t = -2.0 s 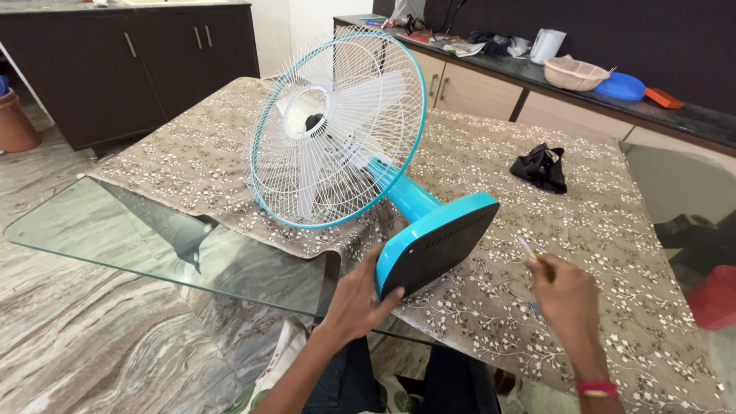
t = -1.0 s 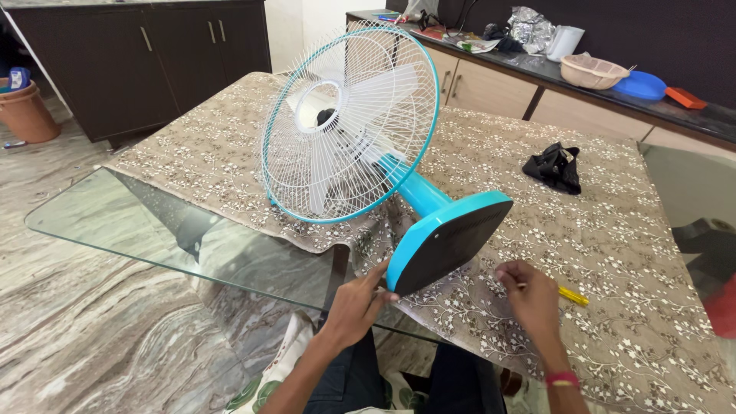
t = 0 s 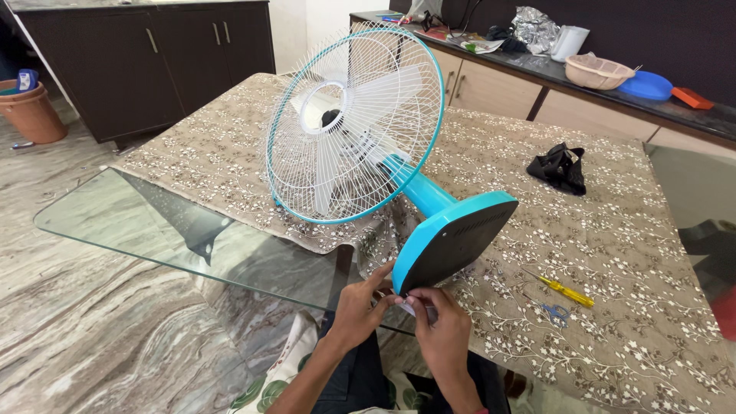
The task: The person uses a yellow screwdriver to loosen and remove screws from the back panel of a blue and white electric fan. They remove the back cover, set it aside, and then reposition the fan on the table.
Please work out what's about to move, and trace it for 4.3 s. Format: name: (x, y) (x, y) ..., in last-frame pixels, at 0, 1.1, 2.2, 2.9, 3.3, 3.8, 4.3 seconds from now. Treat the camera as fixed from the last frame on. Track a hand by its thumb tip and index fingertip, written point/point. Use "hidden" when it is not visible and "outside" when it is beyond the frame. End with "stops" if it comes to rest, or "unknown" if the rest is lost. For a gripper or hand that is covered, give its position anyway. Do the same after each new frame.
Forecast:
yellow screwdriver: (559, 287) (559, 287) (559, 287) (559, 287) (559, 287) (555, 289) (482, 316)
right hand: (412, 298)/(415, 293) (410, 299)/(414, 296) (409, 297)/(413, 297) (412, 301)/(416, 299) (454, 286)/(449, 280) (567, 297)/(569, 286) (482, 318)/(476, 306)

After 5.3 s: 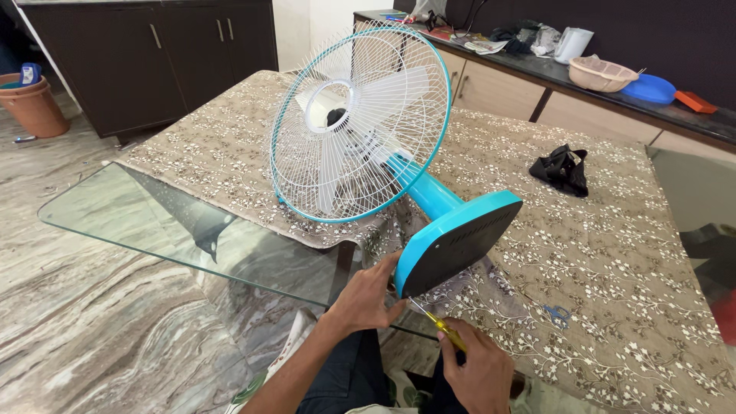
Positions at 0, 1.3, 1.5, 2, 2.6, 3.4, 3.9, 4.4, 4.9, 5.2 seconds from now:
yellow screwdriver: (443, 328) (442, 324) (440, 322) (439, 323) (435, 327) hidden hidden (578, 299) stops
small metal screw: hidden hidden hidden hidden hidden hidden hidden (514, 245) (494, 235) (491, 231)
left hand: (405, 305)/(402, 250) (410, 304)/(405, 251) (410, 302)/(405, 250) (420, 303)/(409, 256) (422, 291)/(405, 257) (491, 183)/(477, 182) (505, 216)/(498, 199) (459, 224)/(464, 216) (477, 232)/(455, 210) (477, 233)/(461, 204)
right hand: (443, 333)/(447, 318) (436, 323)/(449, 324) (439, 317)/(446, 322) (436, 325)/(443, 325) (438, 315)/(431, 327) (545, 274)/(553, 270) (517, 276)/(512, 267) (517, 251)/(523, 246) (497, 237)/(506, 236) (493, 233)/(502, 232)

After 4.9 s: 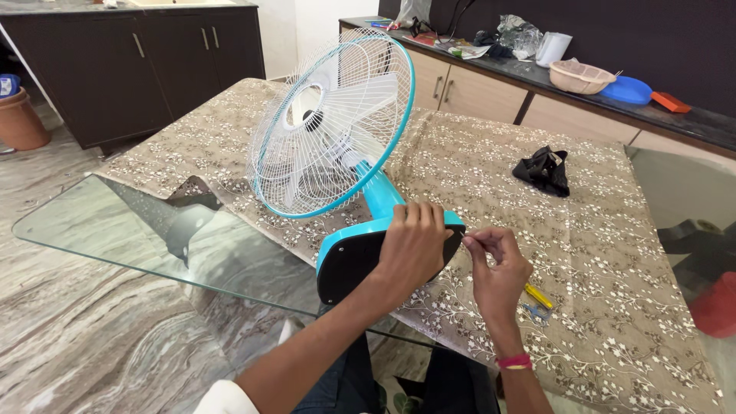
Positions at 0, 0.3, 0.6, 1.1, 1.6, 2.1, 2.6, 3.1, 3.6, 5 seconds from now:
yellow screwdriver: (531, 291) (531, 291) (531, 291) (531, 291) (531, 291) (531, 291) (523, 283) (520, 270) (489, 274) (487, 266)
left hand: (448, 233)/(427, 212) (448, 233)/(431, 206) (444, 236)/(435, 207) (442, 239)/(437, 208) (441, 240)/(437, 208) (442, 240)/(437, 210) (447, 236)/(436, 211) (427, 249)/(448, 219) (434, 253)/(456, 229) (437, 255)/(452, 232)
right hand: (467, 236)/(476, 235) (463, 233)/(472, 231) (459, 237)/(466, 230) (462, 232)/(466, 232) (462, 234)/(468, 236) (483, 228)/(475, 243) (530, 287)/(536, 280) (526, 275)/(521, 266) (484, 270)/(489, 262) (484, 266)/(489, 259)

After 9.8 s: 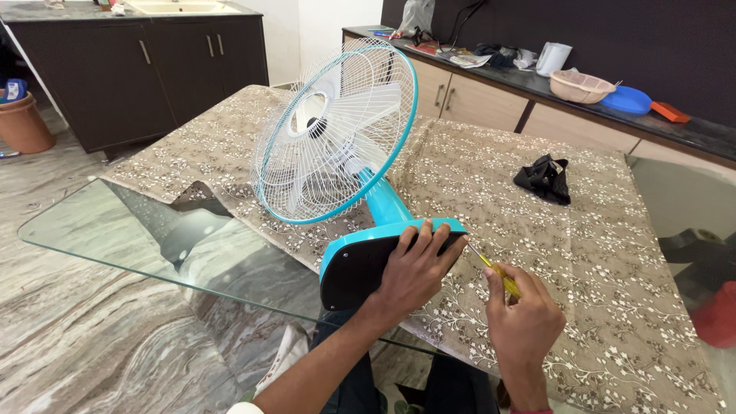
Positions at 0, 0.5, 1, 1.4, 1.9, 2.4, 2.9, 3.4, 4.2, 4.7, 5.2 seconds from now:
yellow screwdriver: (497, 273) (492, 269) (491, 269) (491, 267) (486, 270) (484, 267) (482, 272) (480, 268) (474, 262) (478, 267) (554, 277)
left hand: (438, 256)/(463, 235) (435, 253)/(454, 223) (434, 252)/(453, 224) (435, 253)/(453, 224) (434, 253)/(450, 222) (452, 245)/(443, 212) (452, 247)/(442, 215) (453, 245)/(447, 216) (453, 245)/(448, 216) (447, 244)/(446, 219) (432, 248)/(444, 216)
right hand: (489, 271)/(501, 270) (484, 272)/(497, 270) (483, 268)/(495, 267) (487, 268)/(496, 273) (479, 272)/(491, 268) (479, 267)/(488, 265) (472, 269)/(484, 267) (479, 267)/(472, 274) (473, 260)/(476, 250) (484, 258)/(462, 265) (546, 279)/(552, 279)

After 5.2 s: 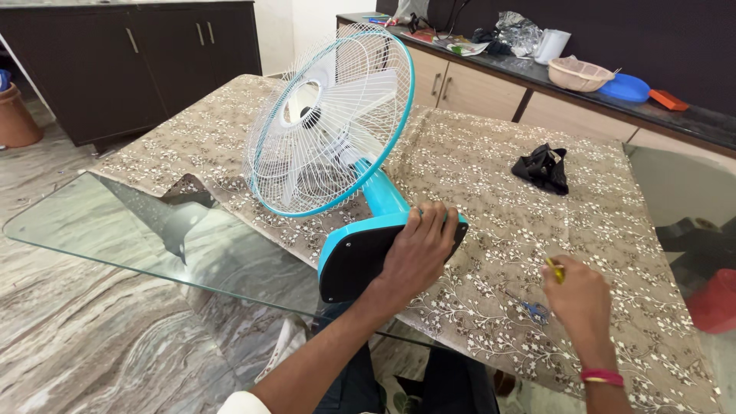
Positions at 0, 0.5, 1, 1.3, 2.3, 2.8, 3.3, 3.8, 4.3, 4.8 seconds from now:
blue and white table fan: (360, 166) (359, 165) (358, 162) (359, 159) (359, 159) (357, 159) (355, 154) (351, 148) (346, 141) (345, 143)
yellow screwdriver: (553, 267) hidden hidden hidden (523, 284) stops
left hand: (431, 239)/(443, 206) (426, 239)/(444, 205) (444, 228)/(447, 195) (453, 210)/(441, 177) (453, 218)/(448, 192) (445, 284)/(444, 275) (420, 255)/(419, 269) (418, 242)/(419, 249) (407, 239)/(411, 247) (409, 238)/(410, 247)
right hand: (545, 269)/(551, 268) (480, 270)/(478, 259) (481, 270)/(481, 269) (483, 267)/(480, 263) (434, 262)/(434, 247) (443, 237)/(440, 229) (437, 231)/(438, 222) (436, 231)/(437, 222) (444, 243)/(444, 236) (437, 237)/(436, 231)

